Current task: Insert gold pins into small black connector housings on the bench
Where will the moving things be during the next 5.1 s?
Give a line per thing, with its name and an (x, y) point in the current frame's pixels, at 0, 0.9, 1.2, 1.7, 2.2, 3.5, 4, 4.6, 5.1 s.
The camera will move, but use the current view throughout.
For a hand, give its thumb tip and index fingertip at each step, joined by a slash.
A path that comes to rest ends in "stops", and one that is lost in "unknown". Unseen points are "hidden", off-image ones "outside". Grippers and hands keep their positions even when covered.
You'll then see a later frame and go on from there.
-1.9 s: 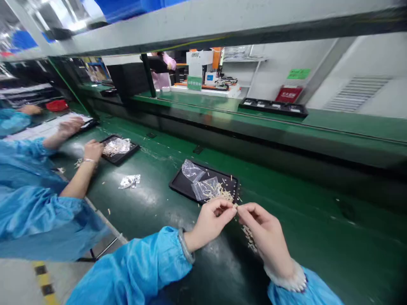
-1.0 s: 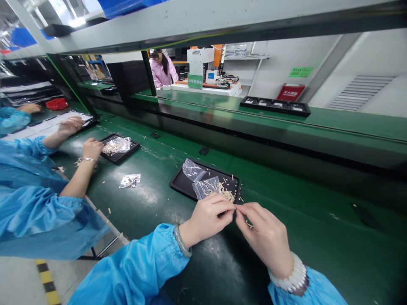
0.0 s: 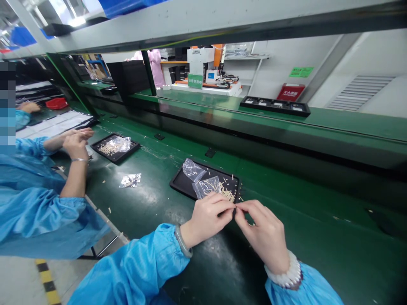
small flat black housing: (159, 136) (159, 136) (159, 136) (159, 136) (159, 136) (159, 136) (177, 140) (245, 180) (268, 259)
small gold pin: hidden hidden hidden hidden (235, 199) (240, 212) (255, 221) (279, 236) (266, 252)
left hand: (231, 208)/(237, 210) (229, 200)/(230, 203) (231, 203)/(234, 207) (231, 207)/(235, 210) (227, 202)/(229, 205) (237, 207)/(237, 202) (182, 143)/(181, 140) (219, 180)/(229, 179) (240, 209)/(238, 217)
right hand: (239, 210)/(235, 211) (238, 206)/(235, 202) (235, 207)/(231, 204) (237, 208)/(233, 208) (240, 201)/(239, 204) (243, 212)/(243, 217) unknown

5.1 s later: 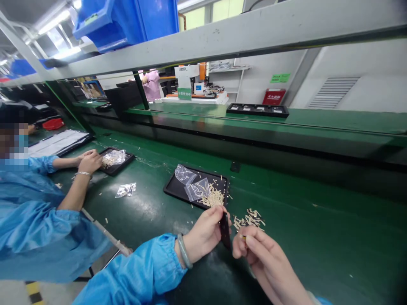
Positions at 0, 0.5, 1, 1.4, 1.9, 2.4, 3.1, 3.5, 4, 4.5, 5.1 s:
small flat black housing: (225, 230) (208, 217) (205, 216) (205, 215) (206, 215) (206, 215) (205, 215) (205, 215) (206, 214) (205, 215) (213, 209)
small gold pin: (244, 237) (221, 236) (217, 236) (218, 235) (218, 235) (218, 236) (219, 236) (218, 236) (219, 235) (219, 236) (230, 228)
left hand: (223, 204)/(224, 212) (220, 211)/(218, 202) (217, 213)/(209, 206) (217, 214)/(209, 207) (217, 209)/(210, 207) (217, 209)/(210, 207) (216, 208)/(212, 208) (217, 209)/(212, 208) (217, 205)/(215, 207) (214, 202)/(215, 205) (223, 214)/(222, 222)
right hand: (246, 234)/(244, 246) (223, 230)/(225, 247) (218, 235)/(222, 248) (220, 233)/(223, 246) (221, 233)/(222, 245) (219, 234)/(222, 247) (220, 233)/(223, 246) (220, 232)/(224, 246) (219, 234)/(224, 247) (221, 234)/(224, 247) (231, 226)/(232, 238)

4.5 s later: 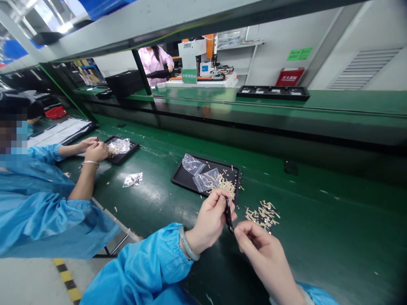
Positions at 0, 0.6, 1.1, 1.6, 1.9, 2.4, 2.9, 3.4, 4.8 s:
small flat black housing: (229, 216) (237, 209) (242, 207) (242, 206) (241, 205) (240, 212) (237, 204) (241, 206) (241, 221)
small gold pin: (233, 230) (245, 222) (249, 222) (249, 220) (249, 220) (250, 220) (247, 218) hidden hidden
left hand: (228, 195)/(229, 198) (239, 208)/(236, 216) (245, 216)/(239, 213) (242, 214)/(236, 214) (241, 215)/(236, 216) (234, 220)/(235, 226) (238, 213)/(230, 216) (240, 216)/(235, 212) (237, 218)/(242, 221)
right hand: (235, 228)/(238, 241) (247, 220)/(247, 232) (252, 222)/(254, 233) (253, 220)/(253, 232) (253, 220)/(251, 228) (254, 224)/(252, 229) (253, 232)/(246, 221) (256, 226)/(244, 214) (244, 227)/(250, 234)

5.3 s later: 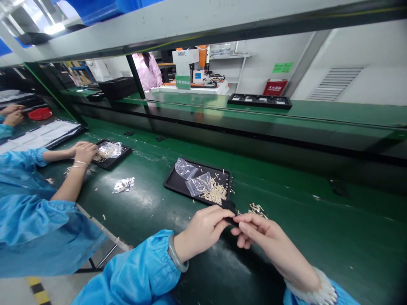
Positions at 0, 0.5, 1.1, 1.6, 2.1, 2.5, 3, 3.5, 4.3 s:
small flat black housing: (230, 213) (302, 174) stops
left hand: (228, 221)/(236, 216) (232, 228)/(237, 221) (234, 221)/(235, 226) (259, 220)/(259, 218) (258, 214)/(262, 216) (254, 212)/(255, 214) (247, 219)/(243, 223) (226, 198)/(227, 203) (217, 197)/(220, 200)
right hand: (239, 222)/(232, 223) (256, 192)/(251, 189) (266, 216)/(263, 218) (271, 215)/(263, 214) (264, 214)/(254, 216) (259, 217)/(257, 219) (242, 221)/(240, 226) (228, 199)/(228, 205) (223, 198)/(219, 197)

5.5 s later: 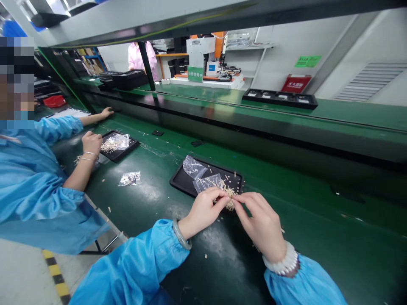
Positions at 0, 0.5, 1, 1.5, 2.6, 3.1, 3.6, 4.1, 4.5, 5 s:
small flat black housing: (157, 132) (157, 132) (157, 132) (157, 132) (157, 132) (169, 136) (182, 130) (295, 253) (249, 232) (236, 225)
small gold pin: hidden hidden hidden (234, 196) (243, 226) (246, 237) (251, 249) (275, 243) (253, 234) (231, 234)
left hand: (229, 198)/(232, 202) (229, 201)/(233, 202) (229, 202)/(232, 204) (224, 196)/(226, 199) (226, 184)/(228, 183) (174, 137)/(172, 134) (183, 129)/(184, 126) (246, 231)/(258, 234) (236, 197)/(233, 201) (230, 195)/(226, 201)
right hand: (235, 203)/(232, 200) (235, 203)/(231, 202) (240, 202)/(236, 204) (238, 200)/(234, 198) (245, 226)/(250, 236) unknown

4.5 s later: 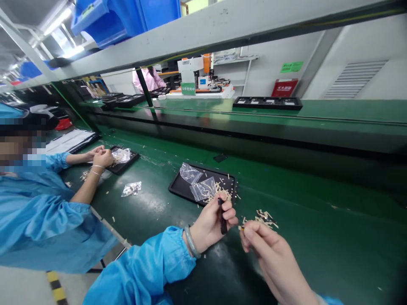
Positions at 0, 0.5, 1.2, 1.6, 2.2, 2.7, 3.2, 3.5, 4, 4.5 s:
small flat black housing: (223, 217) (212, 213) (211, 214) (208, 214) (204, 216) (204, 218) (207, 209) (210, 216) (219, 213) (215, 212)
small gold pin: (241, 228) (222, 230) (222, 232) (222, 232) (222, 233) (221, 233) hidden hidden hidden hidden
left hand: (224, 195)/(224, 200) (219, 194)/(217, 201) (215, 191)/(218, 201) (211, 192)/(218, 203) (211, 201)/(215, 205) (211, 204)/(215, 203) (211, 191)/(212, 190) (227, 201)/(229, 205) (234, 211)/(236, 215) (232, 215)/(238, 220)
right hand: (243, 226)/(247, 243) (224, 228)/(227, 242) (223, 231)/(225, 241) (224, 234)/(223, 240) (227, 235)/(226, 240) (224, 240)/(224, 244) (234, 236)/(226, 227) (231, 231)/(220, 225) (241, 218)/(238, 216) (237, 225)/(241, 231)

